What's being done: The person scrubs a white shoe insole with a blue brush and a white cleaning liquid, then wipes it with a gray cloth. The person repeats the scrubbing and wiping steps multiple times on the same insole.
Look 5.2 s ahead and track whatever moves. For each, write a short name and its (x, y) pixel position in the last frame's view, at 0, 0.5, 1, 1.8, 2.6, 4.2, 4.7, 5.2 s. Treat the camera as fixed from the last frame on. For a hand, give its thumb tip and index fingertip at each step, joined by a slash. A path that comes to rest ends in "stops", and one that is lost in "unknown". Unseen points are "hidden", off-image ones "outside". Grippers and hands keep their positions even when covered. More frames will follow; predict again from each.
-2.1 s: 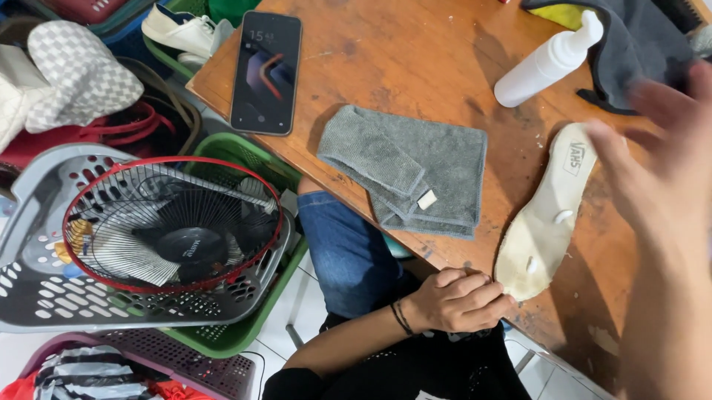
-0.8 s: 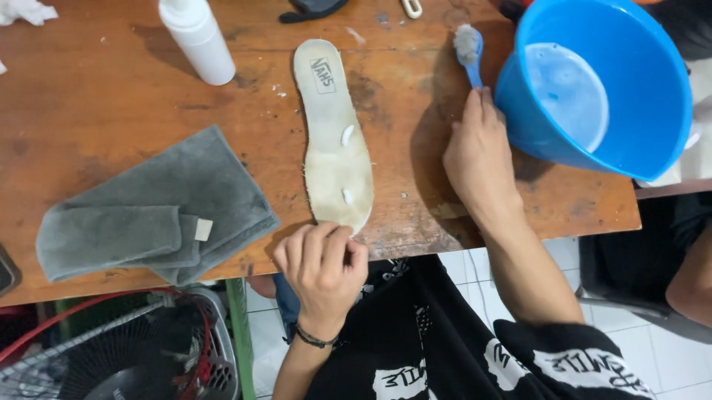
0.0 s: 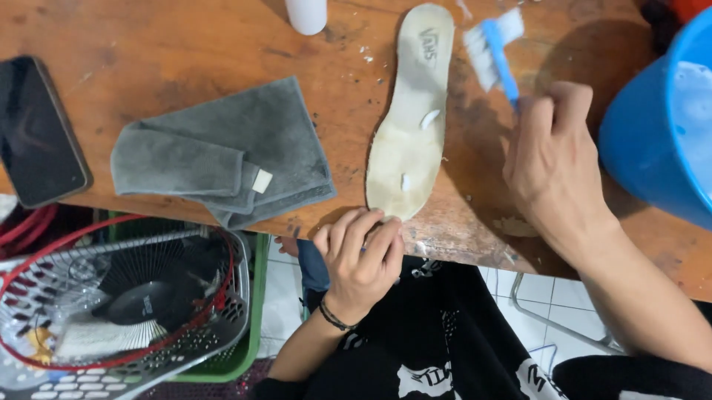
blue scrub brush: (516, 104) (495, 97) (484, 148) (490, 122) (518, 151) hidden hidden hidden
white Vans insole: (413, 116) (414, 107) (414, 103) (411, 101) (412, 109) (412, 107) (407, 109) (414, 109)
left hand: (390, 223)/(396, 224) (379, 218)/(381, 199) (384, 236)/(387, 204) (378, 234)/(383, 205) (377, 239)/(384, 206) (387, 235)/(389, 206) (380, 236)/(388, 209) (380, 238)/(389, 210)
right hand: (539, 118)/(528, 139) (492, 110)/(478, 97) (450, 148)/(433, 136) (449, 127)/(454, 141) (496, 140)/(488, 121) outside unknown

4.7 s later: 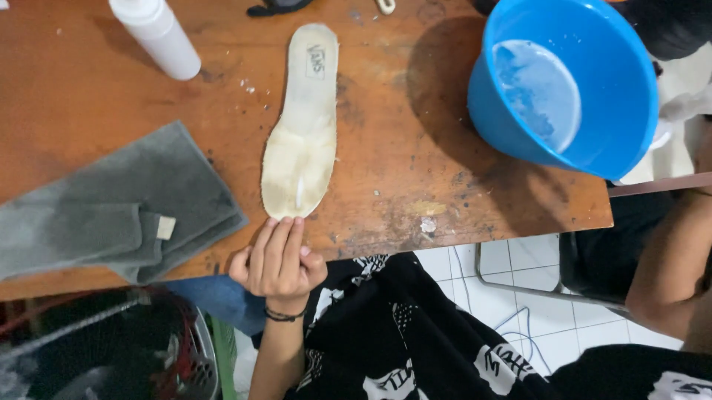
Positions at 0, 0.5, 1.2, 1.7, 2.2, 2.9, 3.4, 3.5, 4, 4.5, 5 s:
blue scrub brush: hidden hidden (373, 162) (371, 190) (368, 175) (387, 130) (382, 157) (391, 121) (384, 123) (374, 158) (382, 140)
white Vans insole: (304, 124) (296, 130) (289, 129) (294, 127) (301, 117) (302, 122) (302, 124) (301, 117) (300, 116) (296, 124) (297, 122)

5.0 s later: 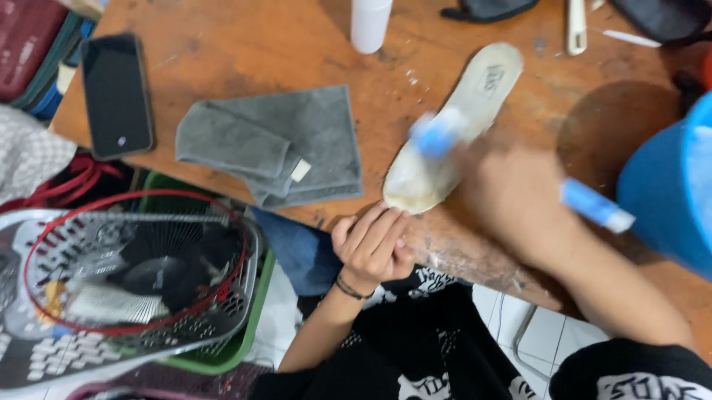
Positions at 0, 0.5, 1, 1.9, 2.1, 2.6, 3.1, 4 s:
blue scrub brush: (521, 176) (538, 152) (537, 212) (544, 174) (513, 222) (524, 224) (566, 229) (514, 247)
right hand: (458, 172)/(462, 172) (478, 155)/(484, 162) (490, 197)/(486, 197) (483, 174)/(483, 169) (475, 208)/(472, 205) (478, 211)/(466, 202) (507, 218)/(495, 205) (472, 225)/(472, 221)

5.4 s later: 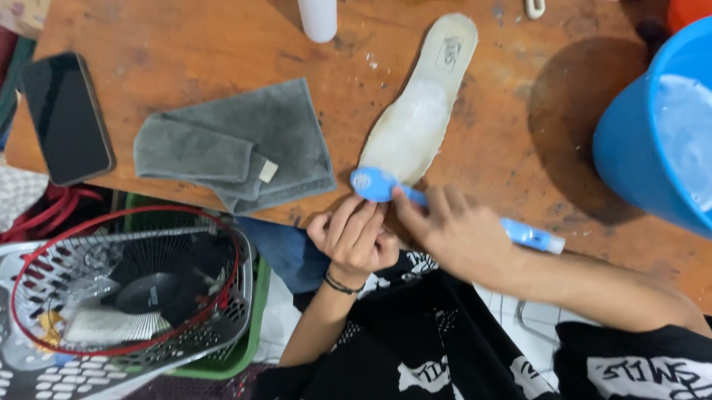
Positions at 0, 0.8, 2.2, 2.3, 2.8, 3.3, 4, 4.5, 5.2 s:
blue scrub brush: (456, 212) (454, 208) (468, 146) (478, 132) (482, 145) (476, 149) (477, 150) (488, 135) (481, 156)
left hand: (374, 228)/(389, 204) (373, 230)/(389, 206) (373, 232)/(385, 202) (373, 232)/(385, 202) (338, 239)/(345, 216) (2, 194)/outside (43, 170)/(24, 126) (149, 258)/(157, 214) (387, 232)/(391, 204)
right hand: (414, 210)/(402, 186) (417, 201)/(402, 185) (401, 172)/(421, 169) (401, 170)/(426, 170) (413, 170)/(435, 157) (418, 164)/(431, 157) (415, 164)/(429, 158) (427, 143)/(443, 142) (406, 177)/(432, 176)

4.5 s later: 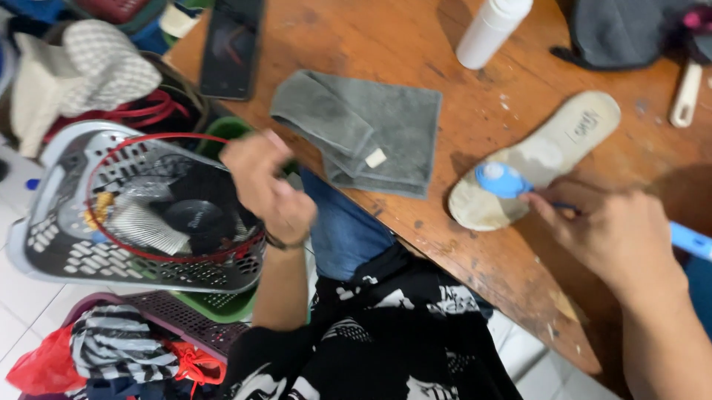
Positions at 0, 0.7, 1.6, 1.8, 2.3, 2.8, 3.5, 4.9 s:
blue scrub brush: (599, 213) (584, 230) (592, 236) (613, 222) (563, 241) (530, 242) (570, 249) (540, 271)
white Vans insole: (535, 162) (538, 158) (535, 161) (540, 157) (515, 167) (537, 163) stops
left hand: (281, 188)/(291, 155) (466, 259)/(473, 236) (466, 258)/(472, 236) (467, 256)/(475, 235) (450, 261)/(461, 238) (472, 256)/(476, 239) (457, 261)/(472, 242) (460, 261)/(477, 240)
right hand: (532, 196)/(547, 201) (501, 218)/(523, 228) (503, 214)/(524, 235) (514, 201)/(547, 229) (514, 220)/(519, 212) (500, 230)/(506, 229) (512, 234)/(517, 239) (514, 245)/(516, 243)

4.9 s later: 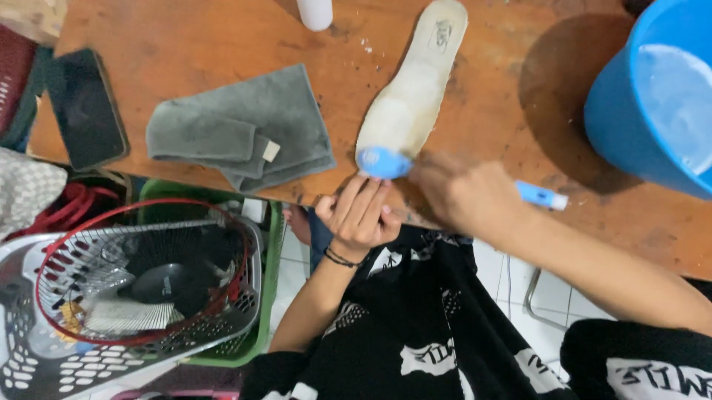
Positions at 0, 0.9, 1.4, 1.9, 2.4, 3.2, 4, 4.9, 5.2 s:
blue scrub brush: (461, 181) (495, 186) (500, 194) (500, 190) (511, 150) (494, 145) (468, 177) (490, 101) (483, 104)
right hand: (428, 170)/(431, 167) (450, 179)/(447, 176) (458, 179)/(455, 174) (452, 182)/(451, 178) (457, 143)/(458, 137) (447, 145)/(449, 147) (434, 167)/(433, 169) (437, 111)/(442, 115) (436, 119)/(440, 124)

